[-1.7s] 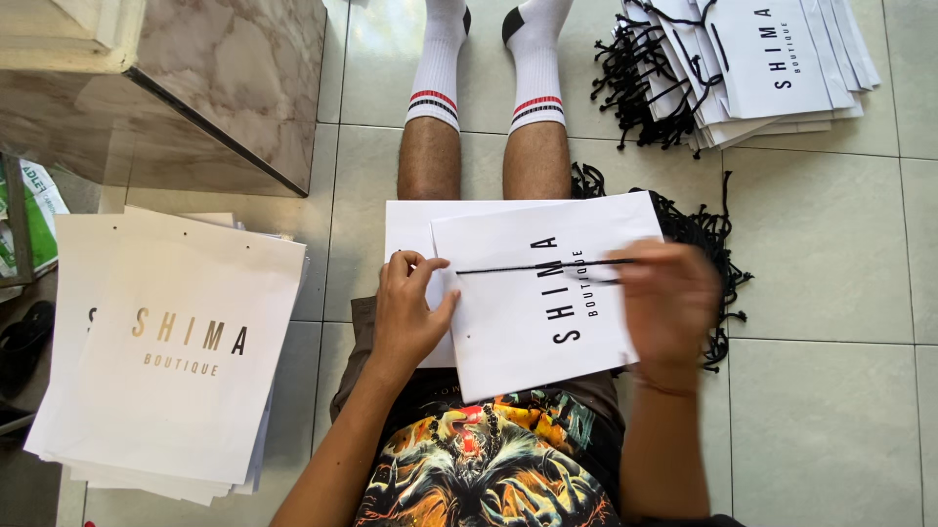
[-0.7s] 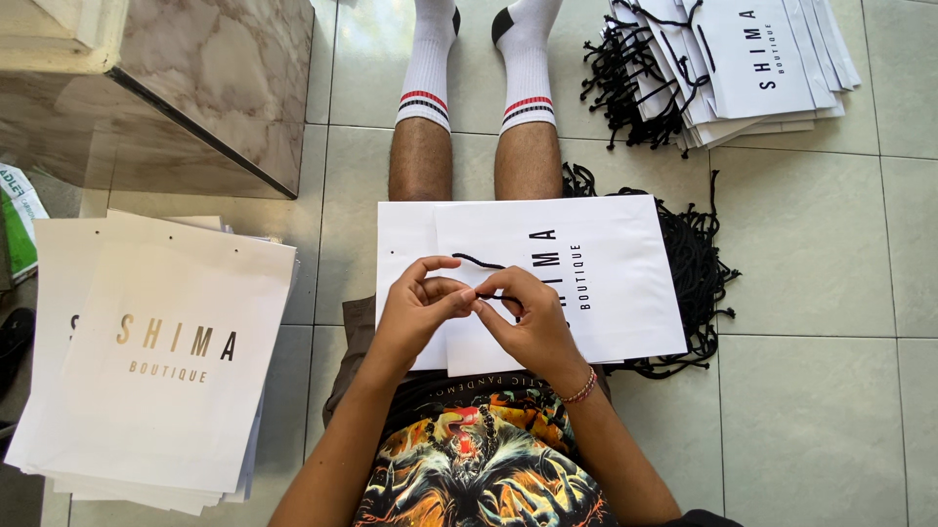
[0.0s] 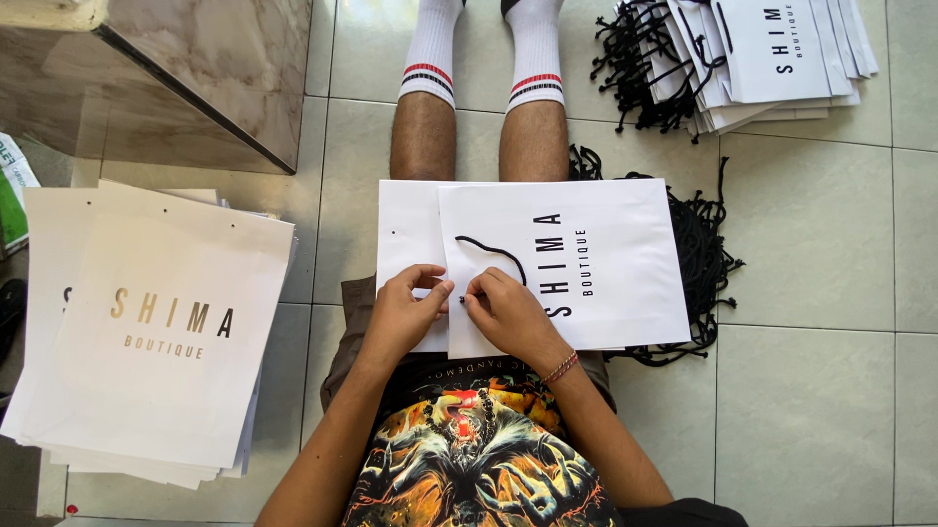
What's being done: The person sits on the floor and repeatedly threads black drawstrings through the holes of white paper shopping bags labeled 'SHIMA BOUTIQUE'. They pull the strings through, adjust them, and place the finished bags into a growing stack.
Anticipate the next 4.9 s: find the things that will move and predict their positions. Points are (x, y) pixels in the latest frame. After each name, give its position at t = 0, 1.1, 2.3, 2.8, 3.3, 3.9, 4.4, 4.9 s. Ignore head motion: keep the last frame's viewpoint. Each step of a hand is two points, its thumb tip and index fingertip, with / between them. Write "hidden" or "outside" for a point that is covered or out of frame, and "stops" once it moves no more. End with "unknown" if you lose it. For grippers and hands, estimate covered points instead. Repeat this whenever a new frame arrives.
white SHIMA paper bag: (564, 268) (571, 266) (571, 260) (571, 261) (569, 259) (572, 254) (565, 260) (609, 228)
black drawstring: (513, 263) (519, 269) (470, 283) (477, 276) (478, 280) (484, 292) (435, 274) (403, 219)
left hand: (449, 285)/(443, 272) (462, 306)/(465, 310) (467, 294)/(483, 288) (487, 293)/(483, 283) (477, 289)/(483, 282) (490, 302)/(498, 293) (449, 284)/(420, 237) (413, 247)/(418, 226)
right hand: (469, 296)/(472, 297) (479, 315)/(473, 313) (480, 300)/(481, 279) (488, 287)/(477, 270) (488, 284)/(483, 279) (505, 291)/(498, 290) (623, 213)/(641, 194) (755, 227)/(749, 225)

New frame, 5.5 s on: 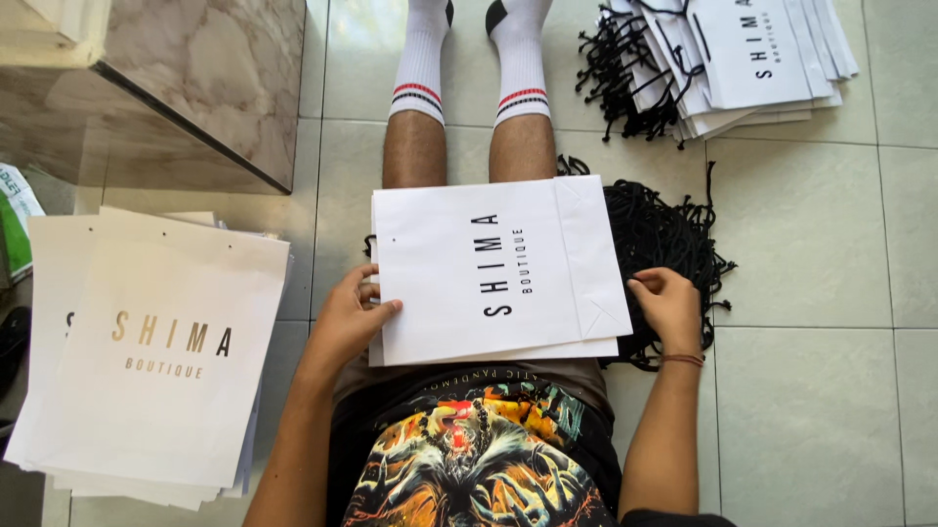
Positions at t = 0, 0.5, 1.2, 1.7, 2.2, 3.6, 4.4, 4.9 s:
white SHIMA paper bag: (501, 271) (536, 281) (537, 276) (537, 276) (541, 281) stops
black drawstring: (369, 246) (394, 249) (393, 246) (393, 246) (392, 250) (374, 251) (382, 253) (383, 253)
black drawstring: hidden (605, 269) (548, 292) (545, 290) (539, 291) (525, 280) (466, 264) (461, 268)
left hand: (398, 306)/(382, 270) (449, 303)/(425, 257) (471, 300)/(459, 273) (443, 267)/(424, 257) (439, 276)/(433, 248) (441, 273)/(442, 268) (458, 267)/(459, 264) (444, 268)/(453, 271)
right hand: (629, 283)/(635, 276) (573, 277)/(566, 247) (474, 299)/(472, 296) (451, 271)/(455, 274) (441, 247)/(446, 249) (464, 272)/(450, 260) (462, 265)/(451, 250) (457, 266)/(457, 269)

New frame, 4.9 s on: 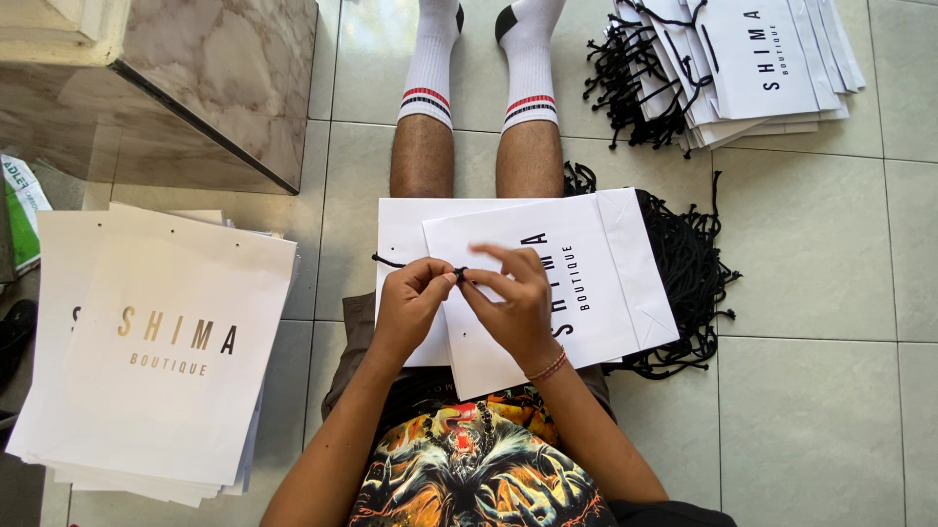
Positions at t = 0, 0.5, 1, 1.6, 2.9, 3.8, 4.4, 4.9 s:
white SHIMA paper bag: (550, 291) (544, 290) (547, 292) (548, 282) (547, 274) (549, 270) (550, 269) (555, 262)
black drawstring: (390, 261) (391, 262) (389, 265) (393, 263) (401, 257) (403, 254) stops
black drawstring: (466, 277) (462, 275) (461, 274) (560, 288) (507, 262) (504, 271) stops
left hand: (449, 276)/(458, 280) (466, 284)/(463, 279) (452, 273)/(453, 265) (439, 274)/(425, 249) (463, 304)/(450, 279) (442, 299)/(446, 293) (455, 312)/(456, 312) (454, 314)/(455, 308)
right hand: (462, 274)/(462, 278) (477, 271)/(470, 268) (456, 285)/(461, 261) (656, 331)/(624, 311) (469, 307)/(467, 301) (448, 321)/(456, 310) (463, 317)/(457, 310) (474, 310)/(469, 300)

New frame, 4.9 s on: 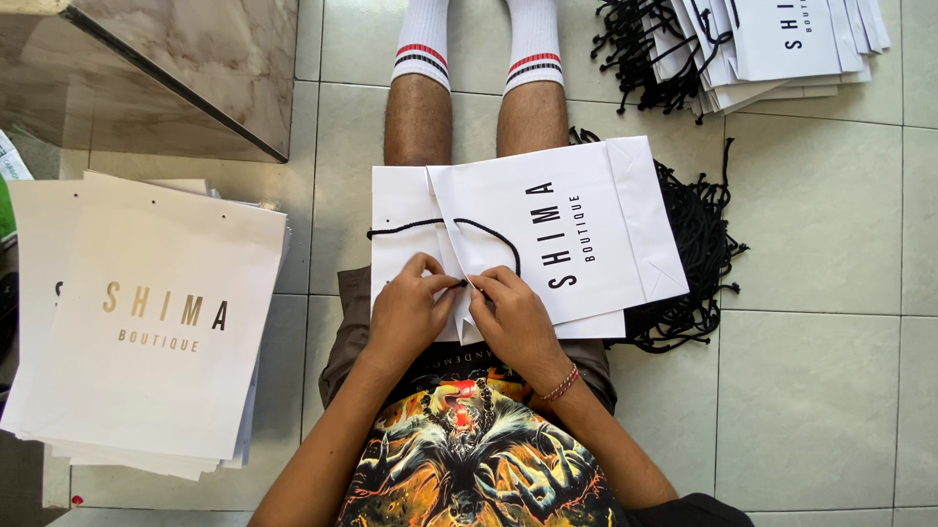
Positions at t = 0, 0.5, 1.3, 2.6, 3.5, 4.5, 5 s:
white SHIMA paper bag: (560, 239) (562, 234) (562, 234) (560, 231) (560, 226) (552, 221) outside
black drawstring: (403, 227) (401, 228) (400, 228) (395, 223) (424, 228) (421, 212) outside
black drawstring: (510, 250) (465, 276) (469, 271) (449, 276) (473, 327) (443, 284) hidden
left hand: (453, 292)/(454, 286) (438, 274)/(456, 274) (465, 278)/(466, 284) (440, 257)/(430, 237) (392, 218)/(382, 225) (450, 264)/(458, 272) (422, 240)/(410, 232)
right hand: (474, 289)/(468, 278) (461, 301)/(461, 245) (474, 280)/(474, 284) (469, 293)/(474, 257) (484, 283)/(482, 289) (552, 289)/(589, 255) (736, 157)/(739, 139)

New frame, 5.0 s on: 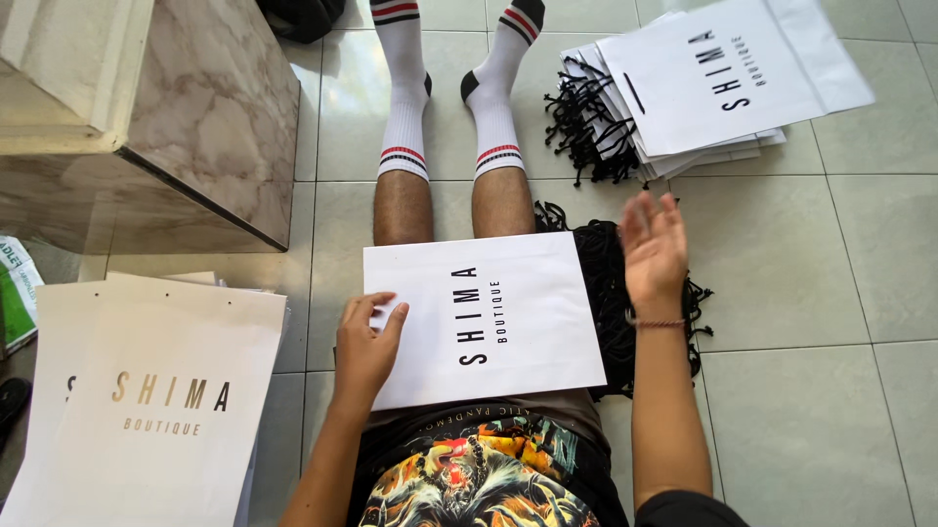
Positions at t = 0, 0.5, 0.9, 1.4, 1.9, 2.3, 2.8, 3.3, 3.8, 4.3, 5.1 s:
white SHIMA paper bag: (733, 73) (689, 93) stops
white SHIMA paper bag: (482, 319) (482, 319) (485, 322) (519, 324) stops
black drawstring: hidden hidden hidden (502, 321) (506, 312) (510, 319) (515, 319) (516, 319) (512, 325) (517, 330) (449, 326)
left hand: (406, 306)/(395, 300) (395, 326)/(364, 297) (384, 327)/(370, 300) (451, 325)/(441, 298) (440, 325)/(440, 314) (438, 324)/(434, 303) (428, 325)/(414, 316) (410, 313)/(400, 288) (407, 293)/(418, 287) (420, 307)/(425, 306) (400, 303)/(408, 293)
right hand: (665, 214)/(666, 199) (579, 312)/(577, 308) (614, 291)/(614, 279) (467, 334)/(459, 328) (471, 326)/(469, 321) (440, 330)/(440, 318) (435, 325)/(430, 324) (429, 291)/(433, 293) (417, 315)/(427, 299) (438, 320)/(425, 302) (425, 338)/(425, 308)

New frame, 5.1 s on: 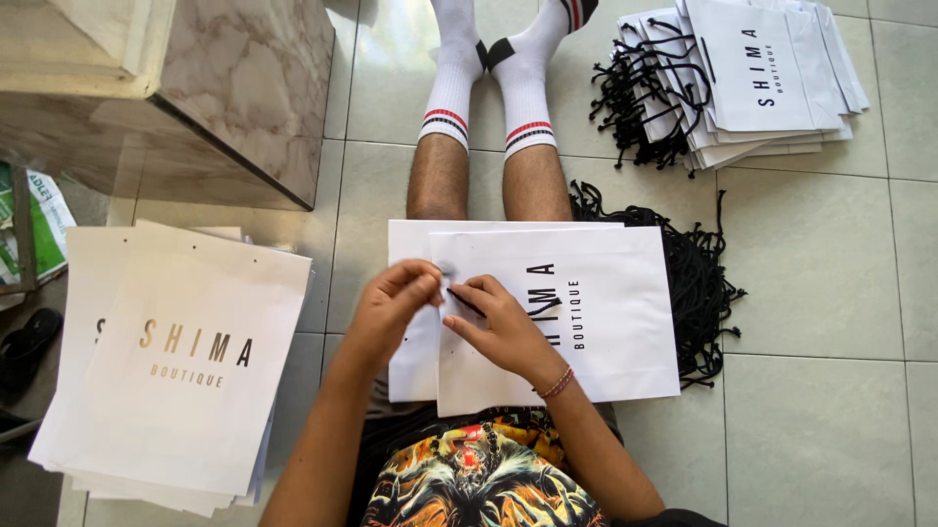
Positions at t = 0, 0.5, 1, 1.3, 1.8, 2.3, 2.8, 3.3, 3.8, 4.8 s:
white SHIMA paper bag: (557, 316) (540, 309) (532, 311) (544, 313) (558, 318) (542, 314) stops
black drawstring: (476, 307) (459, 287) (461, 284) (472, 287) (479, 295) (478, 304) (473, 296) (475, 298) (478, 299) (457, 308)
left hand: (428, 280)/(437, 270) (443, 289)/(444, 270) (453, 278)/(453, 274) (470, 290)/(468, 292) (471, 303)/(475, 295) (472, 292)/(478, 294) (462, 291)/(469, 280) (477, 305)/(473, 303) (473, 306)/(477, 298) (452, 301)/(452, 279)
right hand: (450, 318)/(452, 286) (460, 291)/(457, 278) (467, 276)/(451, 264) (477, 291)/(468, 282) (487, 294)/(478, 289) (483, 302)/(482, 296) (493, 292)/(500, 285) (482, 304)/(475, 295) (490, 301)/(480, 295) (460, 315)/(455, 311)

